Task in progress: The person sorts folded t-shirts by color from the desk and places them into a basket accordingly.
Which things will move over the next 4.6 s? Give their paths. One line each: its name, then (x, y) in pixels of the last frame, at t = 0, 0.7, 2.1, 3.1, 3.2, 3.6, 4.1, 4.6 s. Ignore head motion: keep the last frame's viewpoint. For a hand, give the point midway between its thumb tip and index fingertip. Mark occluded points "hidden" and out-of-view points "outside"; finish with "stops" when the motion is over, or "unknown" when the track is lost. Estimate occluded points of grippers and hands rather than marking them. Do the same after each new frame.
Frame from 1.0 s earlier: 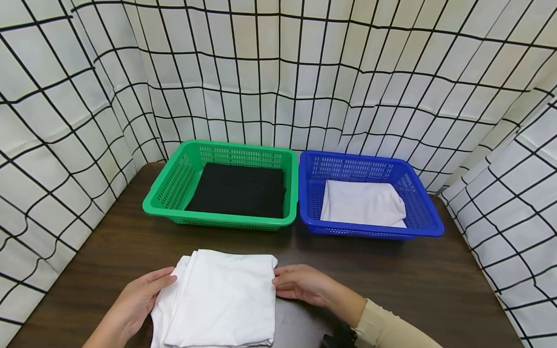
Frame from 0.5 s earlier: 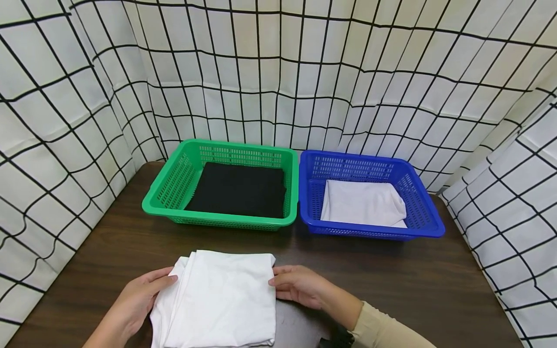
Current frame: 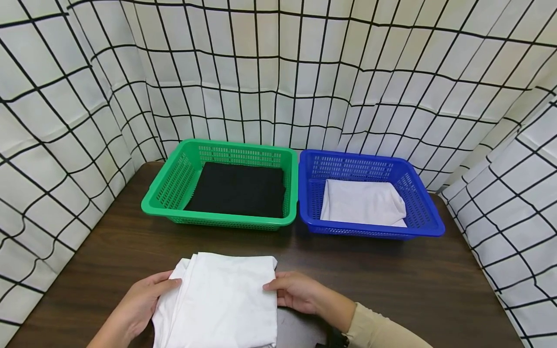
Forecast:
folded white t-shirt: (219, 302) (221, 305) (225, 307) (238, 288) (239, 285) (250, 272) (266, 253) (281, 233)
left hand: (172, 275) (178, 282) (184, 290) (191, 270) (192, 267) (203, 252) (217, 231) (232, 210)
right hand: (251, 282) (248, 288) (251, 285) (267, 264) (269, 262) (283, 249) (298, 233) (313, 216)

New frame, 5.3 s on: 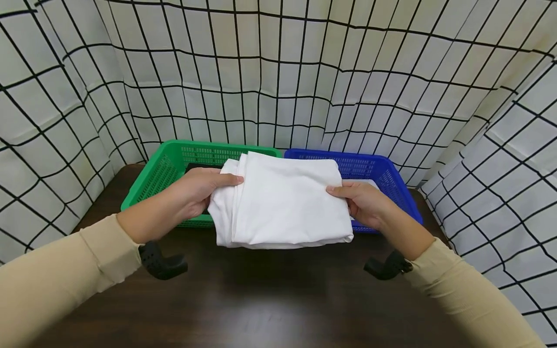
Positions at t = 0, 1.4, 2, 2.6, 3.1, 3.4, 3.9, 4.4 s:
folded white t-shirt: (283, 201) (317, 145) (330, 147) (337, 159) (338, 175) (337, 183) (334, 191) (333, 193)
left hand: (234, 181) (269, 126) (283, 129) (293, 142) (291, 159) (294, 167) (294, 180) (296, 186)
right hand: (315, 188) (343, 137) (352, 138) (358, 149) (355, 164) (353, 173) (349, 181) (347, 183)

